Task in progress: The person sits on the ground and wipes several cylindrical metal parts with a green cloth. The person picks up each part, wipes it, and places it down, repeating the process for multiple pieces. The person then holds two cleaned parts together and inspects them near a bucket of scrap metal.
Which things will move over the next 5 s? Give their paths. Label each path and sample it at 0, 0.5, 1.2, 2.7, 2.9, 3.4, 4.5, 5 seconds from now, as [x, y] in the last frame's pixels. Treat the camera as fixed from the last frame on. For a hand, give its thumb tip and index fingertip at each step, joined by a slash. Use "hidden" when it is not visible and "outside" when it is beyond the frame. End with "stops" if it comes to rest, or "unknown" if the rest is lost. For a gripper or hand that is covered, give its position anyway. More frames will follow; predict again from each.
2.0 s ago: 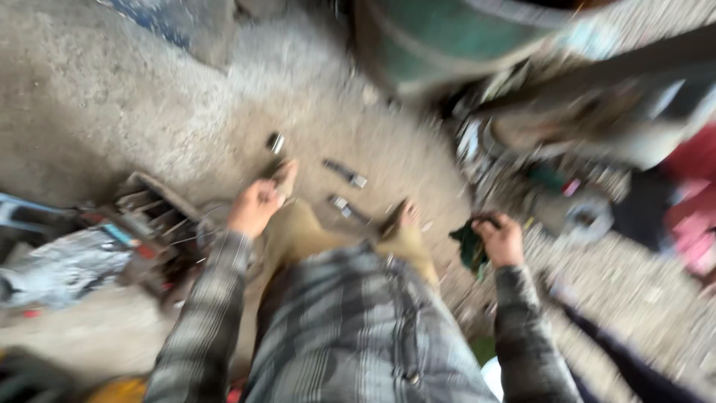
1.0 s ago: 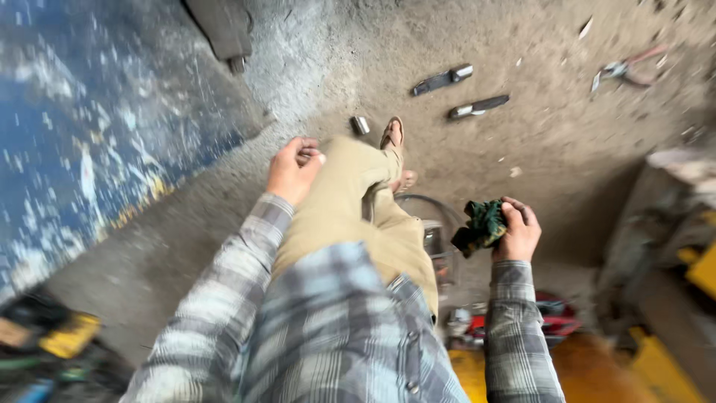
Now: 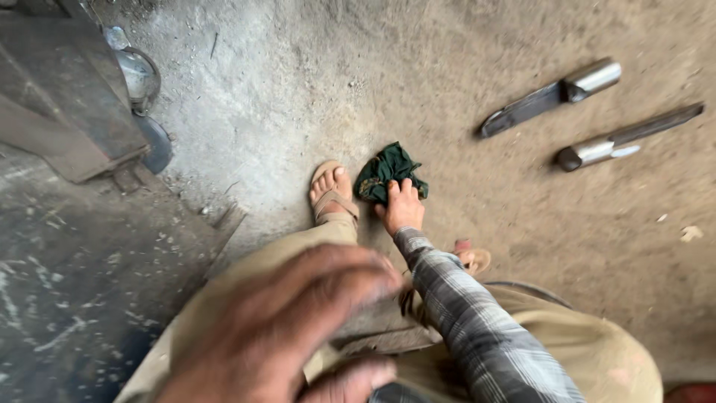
green cloth with yellow print: [388, 174] [529, 203] outside outside outside outside outside outside
short steel cylinder with holes: [396, 171] [469, 167] hidden [653, 135] [604, 177] [636, 217] outside outside
left hand: [377, 364]/[376, 285] [563, 207]/[538, 169] outside outside outside outside outside outside
right hand: [378, 209]/[394, 184] [563, 206]/[532, 180] outside outside outside outside outside outside

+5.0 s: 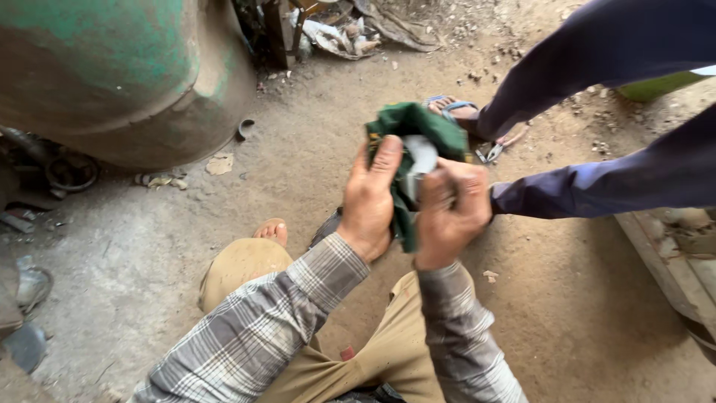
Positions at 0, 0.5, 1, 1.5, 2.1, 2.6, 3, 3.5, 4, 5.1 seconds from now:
green cloth with yellow print: [412, 140] [395, 134] [337, 123] [369, 130] [361, 137] [386, 150] [434, 155] [439, 147] [424, 169] [414, 174]
short steel cylinder with holes: [420, 166] [392, 166] [350, 141] [355, 162] [372, 156] [394, 165] [448, 171] [435, 199] [447, 220] [451, 244]
left hand: [387, 140]/[400, 127] [356, 127]/[380, 125] [330, 126]/[336, 117] [329, 117]/[361, 133] [342, 125]/[357, 124] [373, 132]/[387, 133] [427, 145]/[435, 143] [430, 134]/[426, 148] [413, 128]/[433, 154] [432, 172]/[410, 156]
right hand: [430, 169]/[440, 162] [392, 182]/[408, 156] [348, 168]/[370, 136] [355, 186]/[377, 149] [364, 175]/[382, 147] [404, 184]/[412, 164] [431, 195]/[450, 168] [429, 215]/[439, 189] [471, 232]/[447, 196] [483, 253]/[456, 214]

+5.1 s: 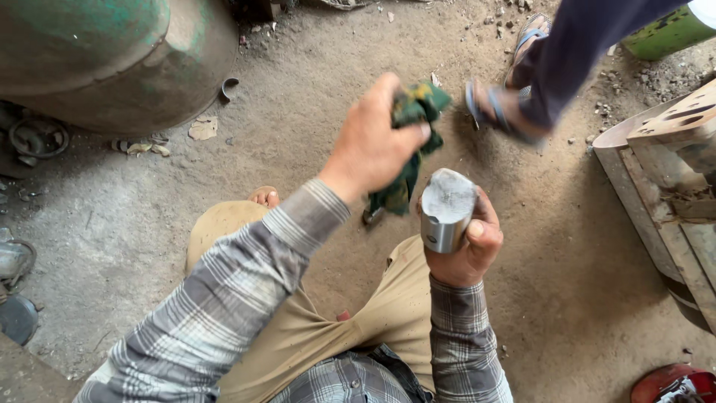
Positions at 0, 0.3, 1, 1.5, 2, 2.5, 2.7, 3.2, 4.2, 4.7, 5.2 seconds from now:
green cloth with yellow print: [408, 134] [412, 159] [412, 164] [353, 127] [390, 123] [408, 132] [389, 135] [420, 158] [362, 230] [302, 271] [345, 257]
short steel cylinder with holes: [446, 210] [477, 175] [471, 166] [437, 175] [401, 173] [411, 165] [410, 167] [418, 168] [430, 168] [385, 184] [389, 227]
left hand: [428, 132]/[405, 114] [423, 146]/[416, 133] [424, 134]/[428, 115] [363, 109]/[361, 95] [393, 151]/[384, 94] [404, 155]/[396, 128] [381, 117]/[384, 109] [418, 147]/[406, 110] [341, 236]/[353, 213] [270, 286]/[280, 278] [328, 253]/[345, 224]
right hand: [480, 220]/[452, 178] [495, 192]/[473, 161] [497, 191]/[482, 158] [467, 203]/[447, 178] [423, 183]/[409, 153] [430, 169]/[434, 142] [439, 173]/[426, 144] [451, 164]/[438, 141] [445, 198]/[438, 187] [372, 211]/[383, 200] [471, 232]/[477, 239]

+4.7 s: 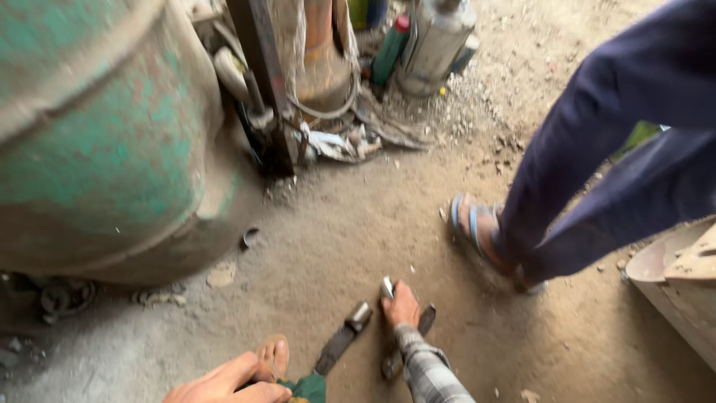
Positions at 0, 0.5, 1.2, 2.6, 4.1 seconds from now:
green cloth with yellow print: [304, 390] [337, 395] [343, 299] [428, 239] [402, 349]
short steel cylinder with holes: [388, 289] [354, 332] stops
long steel part with rounded end and prong: [412, 339] [412, 339] [438, 324] [370, 401] outside
left hand: outside/[282, 398] [319, 391]/[337, 356] [323, 295]/[331, 277] [423, 242]/[410, 226] [417, 308]/[443, 328]
right hand: [386, 299]/[396, 287] [488, 324]/[497, 332] [417, 338]/[437, 355] outside/[390, 361] [452, 302]/[449, 278]

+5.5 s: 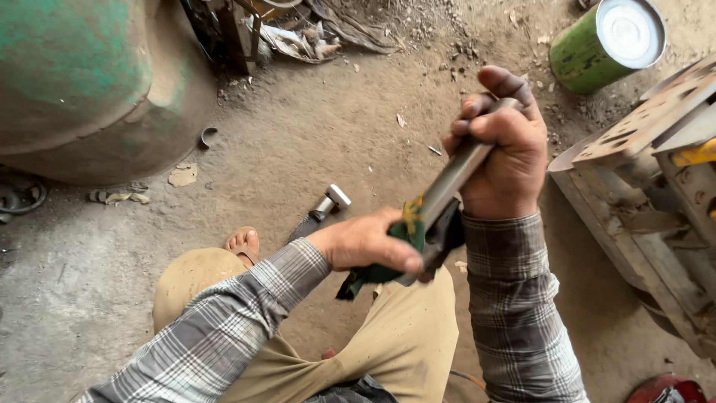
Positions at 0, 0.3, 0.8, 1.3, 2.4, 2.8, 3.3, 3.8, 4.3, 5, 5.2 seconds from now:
green cloth with yellow print: [397, 249] [395, 280] [425, 175] [395, 160] [432, 168] [431, 180] [385, 163] [355, 139] [355, 136] [320, 119] [287, 114]
long steel part with rounded end and prong: [453, 179] [476, 181] [466, 143] [442, 162] [454, 130] [424, 135] [408, 148] [376, 162] [367, 185] [360, 214] [369, 232]
left hand: [420, 269]/[431, 255] [395, 305]/[406, 281] [411, 174]/[419, 136] [382, 177]/[370, 154] [404, 149]/[433, 150] [402, 148]/[426, 146] [377, 130]/[396, 123] [385, 169]/[393, 125] [380, 176]/[393, 141] [352, 123]/[338, 114] [303, 90]/[294, 97]
right hand: [483, 125]/[492, 76] [542, 107]/[559, 73] [512, 108]/[537, 93] [503, 131]/[525, 113] [538, 134]/[548, 127] [511, 138]/[524, 124] [492, 178]/[506, 155] [387, 232]/[395, 175] [385, 267]/[370, 248] [373, 266]/[377, 230] [382, 283]/[390, 248]

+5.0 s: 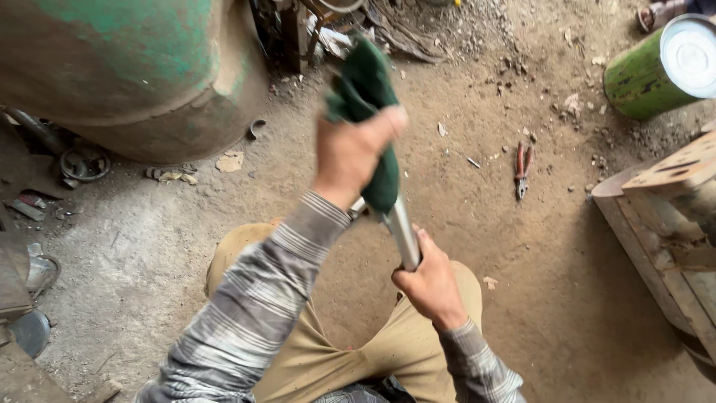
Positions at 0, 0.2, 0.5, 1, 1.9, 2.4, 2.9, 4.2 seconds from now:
green cloth with yellow print: [367, 118] [334, 110] [320, 136] [259, 241] [244, 247] [333, 197] [411, 194] [397, 174]
long steel part with rounded end and prong: [398, 222] [403, 240] [439, 259] [425, 245] [431, 251] [431, 251] hidden hidden
dark flat bar with cylindrical steel head: [357, 208] [357, 208] [357, 208] [357, 208] [396, 194] [406, 168] [430, 201] [407, 199]
left hand: [400, 124]/[385, 114] [354, 87]/[344, 93] [369, 140]/[373, 133] [269, 234]/[274, 214] [261, 249]/[273, 235] [350, 221]/[344, 201] [413, 188]/[443, 172] [412, 176]/[422, 128]
right hand: [400, 272]/[408, 235] [407, 290]/[419, 255] [418, 290]/[429, 290] [416, 278]/[435, 270] [371, 263]/[397, 278] [383, 250]/[390, 248] [417, 199]/[445, 165] [416, 250]/[386, 230]

